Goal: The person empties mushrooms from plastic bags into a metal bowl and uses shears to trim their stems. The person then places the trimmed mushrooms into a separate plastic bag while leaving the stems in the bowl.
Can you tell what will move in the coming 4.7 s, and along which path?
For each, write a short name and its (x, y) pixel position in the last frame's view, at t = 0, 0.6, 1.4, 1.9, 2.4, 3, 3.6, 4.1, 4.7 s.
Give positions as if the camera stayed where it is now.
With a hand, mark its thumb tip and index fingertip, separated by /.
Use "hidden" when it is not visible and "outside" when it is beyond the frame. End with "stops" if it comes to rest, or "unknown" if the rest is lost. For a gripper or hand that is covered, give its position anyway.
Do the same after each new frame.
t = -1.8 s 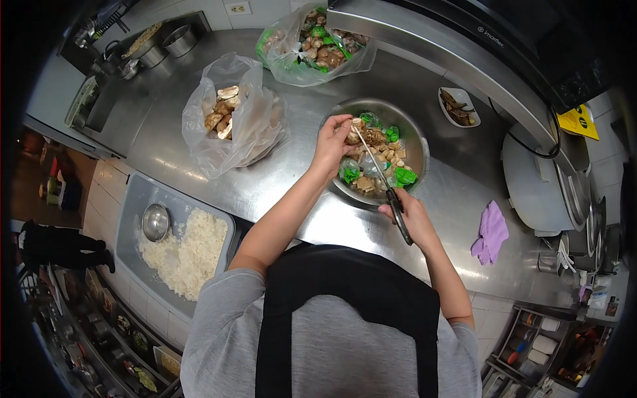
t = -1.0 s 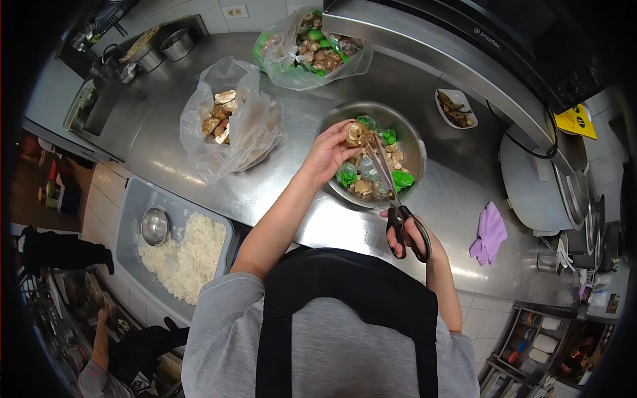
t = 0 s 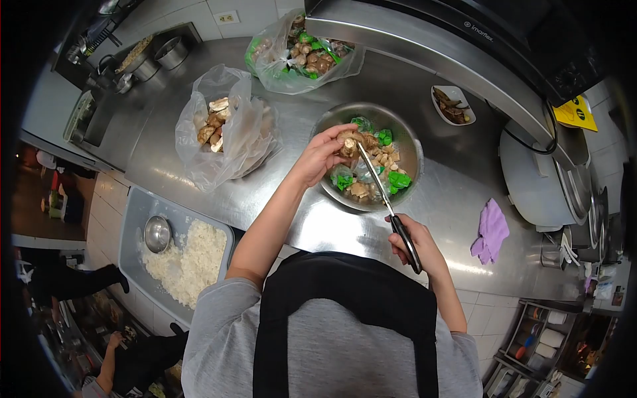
black-handled kitchen shears: (389, 208) (388, 204) (387, 211) (387, 208) (392, 211) (384, 218) (376, 211) (364, 214) (374, 215)
brown shiitake mushroom: (350, 143) (356, 144) (371, 154) (366, 153) (262, 122) (204, 125) (207, 116) (305, 137) (326, 151)
left hand: (344, 140)/(357, 127) (349, 142)/(363, 127) (361, 151)/(359, 147) (333, 138)/(350, 140) (228, 115)/(256, 100) (205, 130)/(202, 124) (204, 118)/(202, 108) (297, 144)/(311, 121) (316, 158)/(341, 142)
right hand: (389, 233)/(386, 223) (389, 227)/(384, 223) (380, 237)/(385, 212) (377, 231)/(387, 214) (386, 242)/(387, 223) (377, 246)/(381, 225) (369, 247)/(377, 215) (407, 226)/(357, 240) (417, 220)/(368, 247)

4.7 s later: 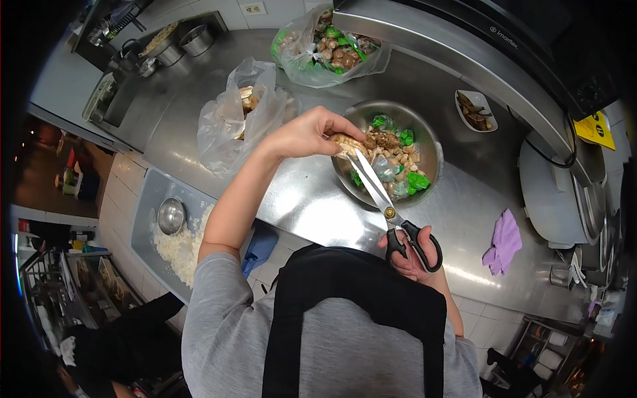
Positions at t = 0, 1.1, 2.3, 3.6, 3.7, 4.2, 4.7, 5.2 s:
black-handled kitchen shears: (390, 213) (401, 199) (390, 182) (414, 200) (415, 199) (403, 205) (381, 204) (383, 202)
brown shiitake mushroom: (347, 145) (387, 117) (365, 121) hidden hidden hidden hidden hidden
halved shiitake mushroom: hidden hidden hidden hidden (237, 117) (242, 104) (283, 98) (352, 130)
left hand: (337, 151)/(363, 137) (380, 117)/(384, 106) (360, 118)/(366, 108) (208, 96)/(206, 97) (193, 86)/(190, 85) (249, 111)/(245, 99) (274, 94)/(278, 82) (350, 122)/(358, 116)
right hand: (433, 222)/(381, 245) (392, 222)/(395, 209) (381, 207)/(406, 192) (425, 215)/(402, 216) (426, 216)/(405, 216) (412, 224)/(395, 219) (388, 240)/(377, 212) (427, 220)/(367, 228)

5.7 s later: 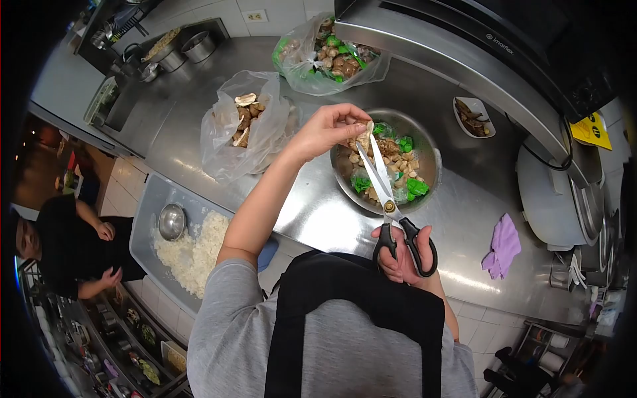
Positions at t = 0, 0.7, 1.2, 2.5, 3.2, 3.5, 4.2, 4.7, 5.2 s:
black-handled kitchen shears: (390, 207) (390, 203) (404, 208) (400, 215) (406, 211) (415, 221) (435, 209) (439, 216) (412, 214)
halved shiitake mushroom: (362, 135) (369, 135) (391, 134) (379, 145) (390, 148) (389, 134) (252, 102) hidden hidden
round brown shiitake mushroom: hidden hidden hidden hidden hidden hidden (386, 147) (390, 150) (365, 140)
left hand: (365, 126)/(369, 122) (367, 121)/(368, 123) (388, 123)/(391, 124) (383, 126)/(387, 143) (404, 130)/(400, 149) (392, 117)/(397, 128) (255, 107)/(255, 101) (387, 152)/(397, 141) (348, 118)/(371, 119)
right hand: (434, 223)/(374, 233) (421, 228)/(376, 227) (440, 231)/(389, 231) (438, 237)/(386, 240) (417, 239)/(398, 233) (408, 255)/(421, 230) (431, 227)/(429, 217) (427, 238)/(428, 227) (401, 239)/(413, 217)

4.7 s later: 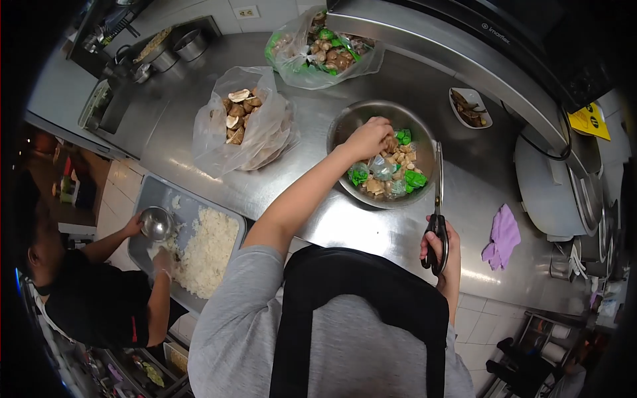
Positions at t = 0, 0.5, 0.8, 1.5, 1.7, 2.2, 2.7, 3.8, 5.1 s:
black-handled kitchen shears: (438, 207) (411, 206) (396, 208) (410, 203) (407, 201) (407, 196) (402, 194) (396, 203) (401, 202)
round brown shiitake mushroom: (386, 142) (361, 132) (354, 144) (361, 144) (360, 143) (366, 149) (368, 149) (360, 140) (361, 136)
left hand: (384, 144)/(393, 132) (343, 111)/(367, 111) (343, 113)/(366, 119) (358, 123)/(377, 131) (359, 118)/(381, 134) (374, 127)/(384, 135) (371, 127)/(384, 135) (354, 124)/(366, 111) (350, 120)/(370, 119)
right hand: (427, 230)/(428, 218) (400, 232)/(411, 209) (385, 239)/(405, 212) (407, 239)/(431, 206) (405, 238)/(428, 205) (404, 231)/(428, 197) (412, 229)/(422, 198) (391, 244)/(409, 212) (402, 223)/(392, 215)

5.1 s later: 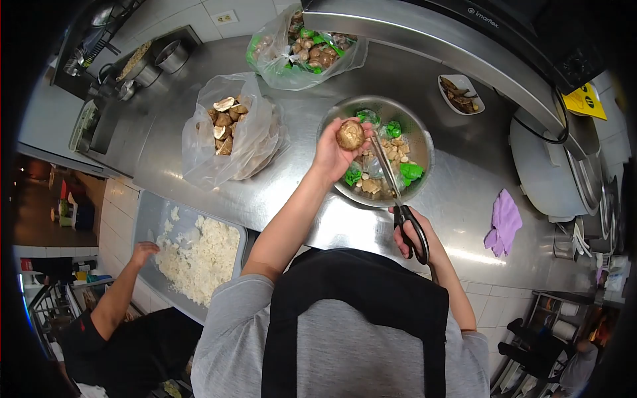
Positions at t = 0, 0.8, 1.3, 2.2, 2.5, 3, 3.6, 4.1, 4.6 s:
black-handled kitchen shears: (397, 200) (395, 209) (395, 205) (400, 210) (406, 209) (425, 215) (425, 215) (421, 216) (418, 216)
round brown shiitake mushroom: (350, 135) (371, 138) (373, 142) (380, 154) (376, 150) (402, 141) (407, 146) (402, 146) (399, 146)
left hand: (338, 119)/(358, 116) (365, 144)/(360, 127) (366, 145)/(361, 136) (373, 157)/(373, 148) (373, 151)/(374, 141) (395, 136)/(399, 128) (404, 143)/(410, 135) (397, 139)/(402, 134) (396, 136)/(401, 135)
right hand: (400, 222)/(390, 213) (391, 238)/(397, 215) (389, 234)/(396, 206) (395, 233)/(402, 217) (399, 230)/(402, 220) (455, 241)/(404, 236) (459, 234)/(408, 235) (451, 242)/(404, 236) (444, 244)/(403, 240)

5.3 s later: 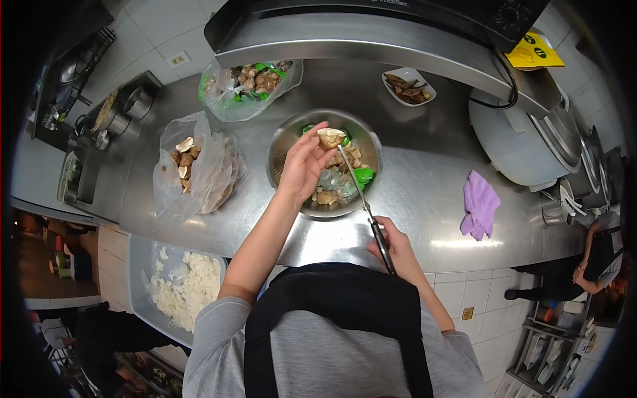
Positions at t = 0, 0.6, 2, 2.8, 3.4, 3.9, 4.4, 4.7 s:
black-handled kitchen shears: (367, 210) (358, 199) (356, 213) (329, 220) (331, 221) (352, 219) (367, 217) (348, 221)
round brown shiitake mushroom: (330, 137) (320, 141) (321, 156) (308, 149) (309, 154) (262, 141) (181, 147) hidden
left hand: (316, 135)/(324, 122) (308, 139)/(316, 128) (318, 139)/(325, 148) (307, 137)/(314, 138) (306, 140)/(318, 147) (243, 132)/(262, 126) (197, 151)/(194, 143) (302, 169)/(308, 150)
right hand: (363, 249)/(370, 227) (347, 230)/(374, 200) (342, 247)/(376, 218) (327, 247)/(331, 233) (334, 245)/(327, 237) (347, 246)/(352, 226) (361, 246)/(368, 227) (344, 256)/(354, 232)

